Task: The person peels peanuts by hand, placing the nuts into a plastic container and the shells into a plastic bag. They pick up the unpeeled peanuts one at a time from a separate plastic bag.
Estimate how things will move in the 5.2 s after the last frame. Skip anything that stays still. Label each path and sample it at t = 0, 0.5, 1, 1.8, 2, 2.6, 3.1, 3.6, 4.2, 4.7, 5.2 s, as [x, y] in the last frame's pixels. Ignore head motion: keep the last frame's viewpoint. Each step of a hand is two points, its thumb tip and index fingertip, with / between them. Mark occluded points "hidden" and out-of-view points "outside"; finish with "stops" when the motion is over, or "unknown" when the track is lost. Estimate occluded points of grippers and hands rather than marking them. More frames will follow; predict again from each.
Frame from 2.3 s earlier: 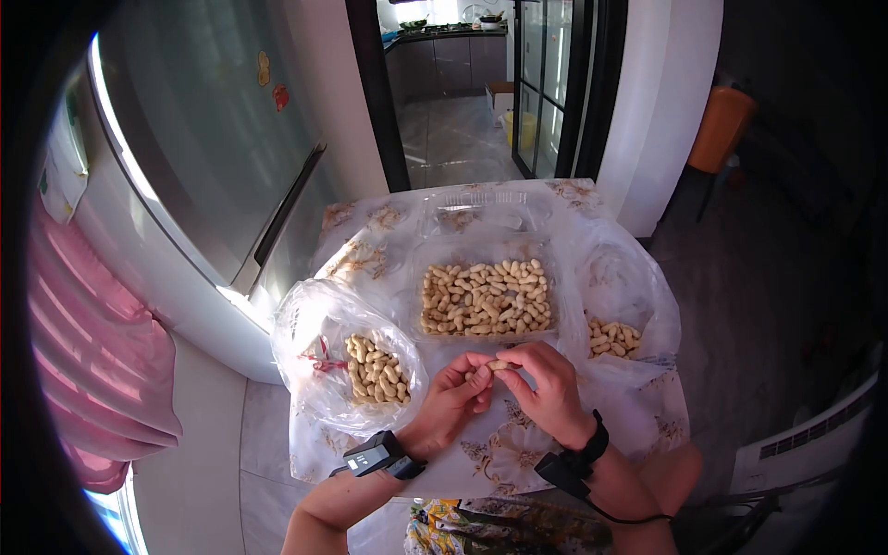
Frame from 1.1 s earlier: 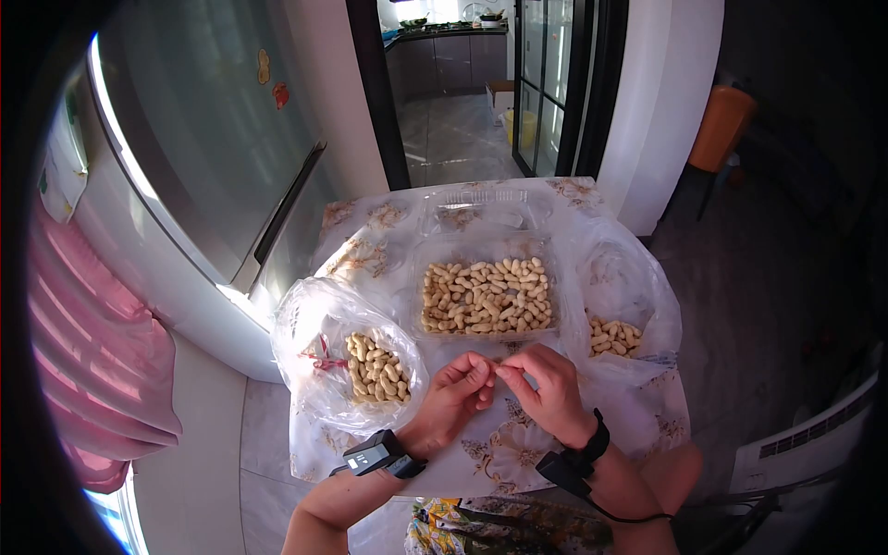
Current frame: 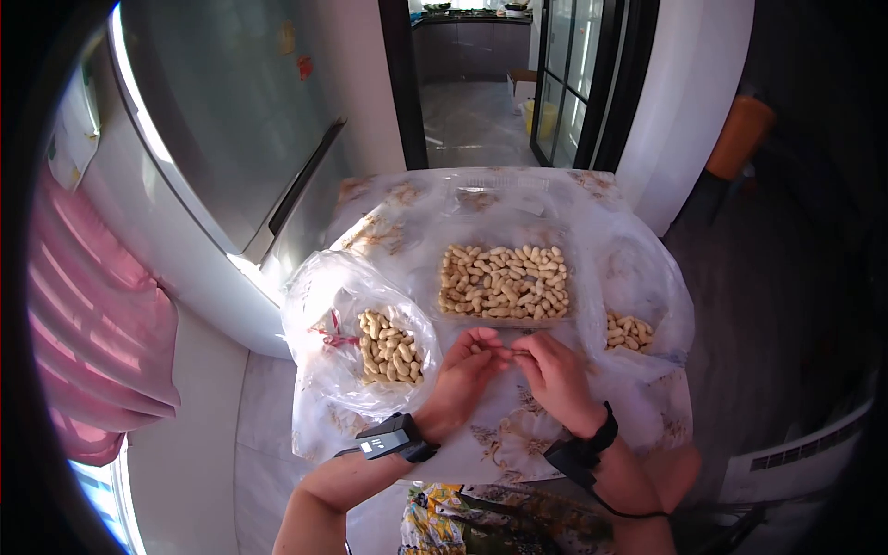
left hand: [488, 348]/[492, 333] [500, 355]/[505, 351] [500, 350]/[504, 345] [496, 344]/[500, 353] [489, 340]/[499, 352] [492, 343]/[500, 350] [492, 343]/[502, 351] [502, 346]/[508, 344] [507, 346]/[514, 351] [501, 358]/[500, 347] [504, 347]/[511, 355]
right hand: [522, 359]/[521, 350] [439, 349]/[431, 343] [474, 330]/[470, 316] [519, 358]/[514, 344] [517, 360]/[515, 345] [519, 357]/[519, 344] [516, 359]/[520, 344] [521, 349]/[525, 337] [384, 397]/[389, 379] [438, 336]/[443, 312] [486, 308]/[490, 271]

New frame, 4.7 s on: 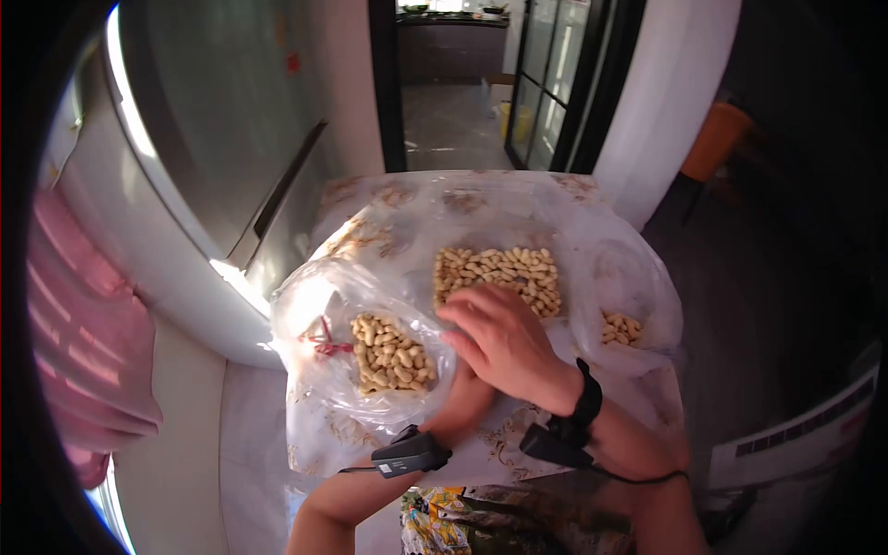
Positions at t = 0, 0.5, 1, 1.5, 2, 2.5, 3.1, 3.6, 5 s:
handful of peanuts: hidden [498, 266] [497, 260] [496, 295] [494, 335] [492, 379] [495, 377] [491, 377] [486, 369]
left hand: [501, 358]/[498, 348] [505, 347]/[512, 355] [505, 347]/[513, 355] [475, 334]/[519, 343] [483, 346]/[513, 348] [479, 340]/[507, 349] [481, 333]/[515, 358] [473, 333]/[510, 362] [465, 333]/[498, 349]
right hand: [447, 339]/[451, 315] [483, 310]/[484, 273] [487, 274]/[499, 274] [485, 345]/[489, 340] [484, 369]/[495, 364] [509, 351]/[516, 347] [512, 349]/[515, 340] [502, 368]/[500, 348] [502, 378]/[513, 361]

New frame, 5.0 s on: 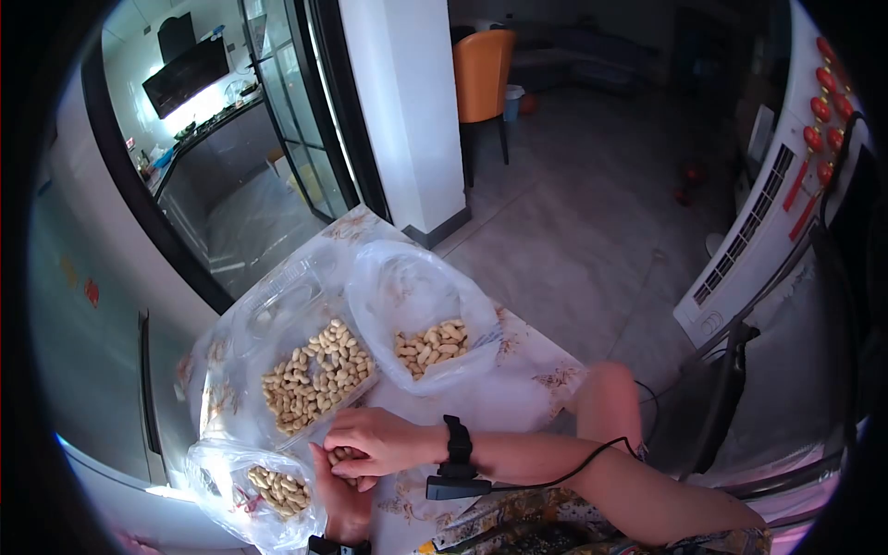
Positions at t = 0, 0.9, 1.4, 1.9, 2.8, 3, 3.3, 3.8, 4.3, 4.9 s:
left hand: [306, 442]/[335, 440] [305, 443]/[340, 442] [317, 441]/[334, 437] [324, 443]/[335, 432] [320, 439]/[342, 428] [320, 439]/[339, 419] [324, 439]/[344, 421] [334, 441]/[341, 437] stops
right hand: [340, 469]/[340, 450] [334, 438]/[326, 429] [338, 442]/[323, 433] [330, 433]/[321, 427] [336, 433]/[324, 425] [347, 454]/[330, 439] [350, 445]/[338, 437] [350, 440]/[337, 430] [352, 435]/[335, 423] [353, 433]/[334, 422]

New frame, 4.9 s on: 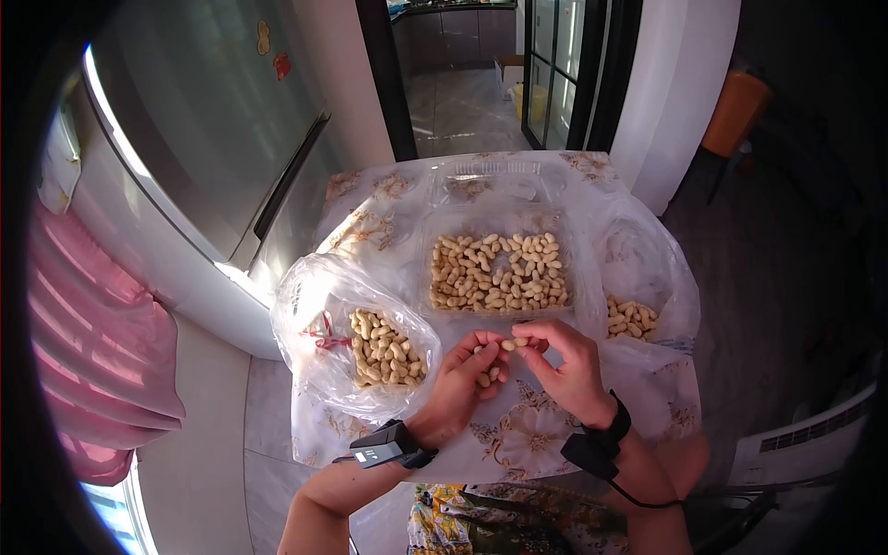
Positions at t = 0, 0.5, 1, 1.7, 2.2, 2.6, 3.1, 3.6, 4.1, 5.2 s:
peanut in shell: [513, 343] [515, 337] [517, 339] [455, 362] hidden hidden hidden hidden hidden hidden
left hand: [492, 345]/[501, 343] [504, 369]/[509, 339] [488, 338]/[513, 339] [508, 375]/[517, 355] [473, 329]/[516, 340] [461, 324]/[511, 330] [498, 344]/[514, 348] [504, 352]/[507, 349] [508, 356]/[507, 347] [451, 322]/[506, 331]
right hand: [523, 349]/[519, 329] [523, 347]/[522, 327] [528, 342]/[525, 328] [473, 363]/[472, 350] [522, 338]/[522, 329] [508, 377]/[511, 358] [521, 360]/[529, 351] [516, 365]/[520, 348] [518, 364]/[513, 351] [500, 390]/[503, 372]

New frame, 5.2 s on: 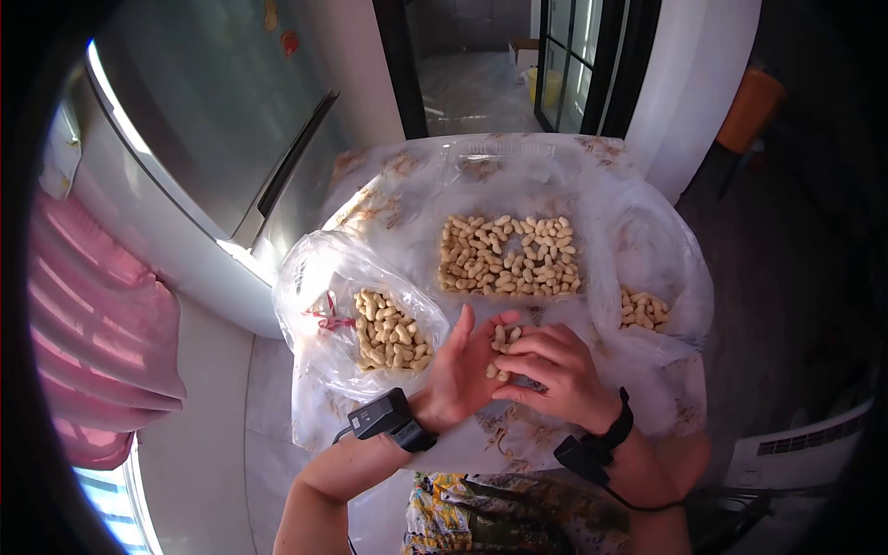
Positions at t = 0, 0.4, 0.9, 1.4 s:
left hand: [461, 306]/[517, 317] [514, 340]/[525, 339] stops
right hand: [508, 378]/[513, 360] [535, 345]/[535, 331] [530, 354]/[534, 338] [530, 354]/[539, 340]

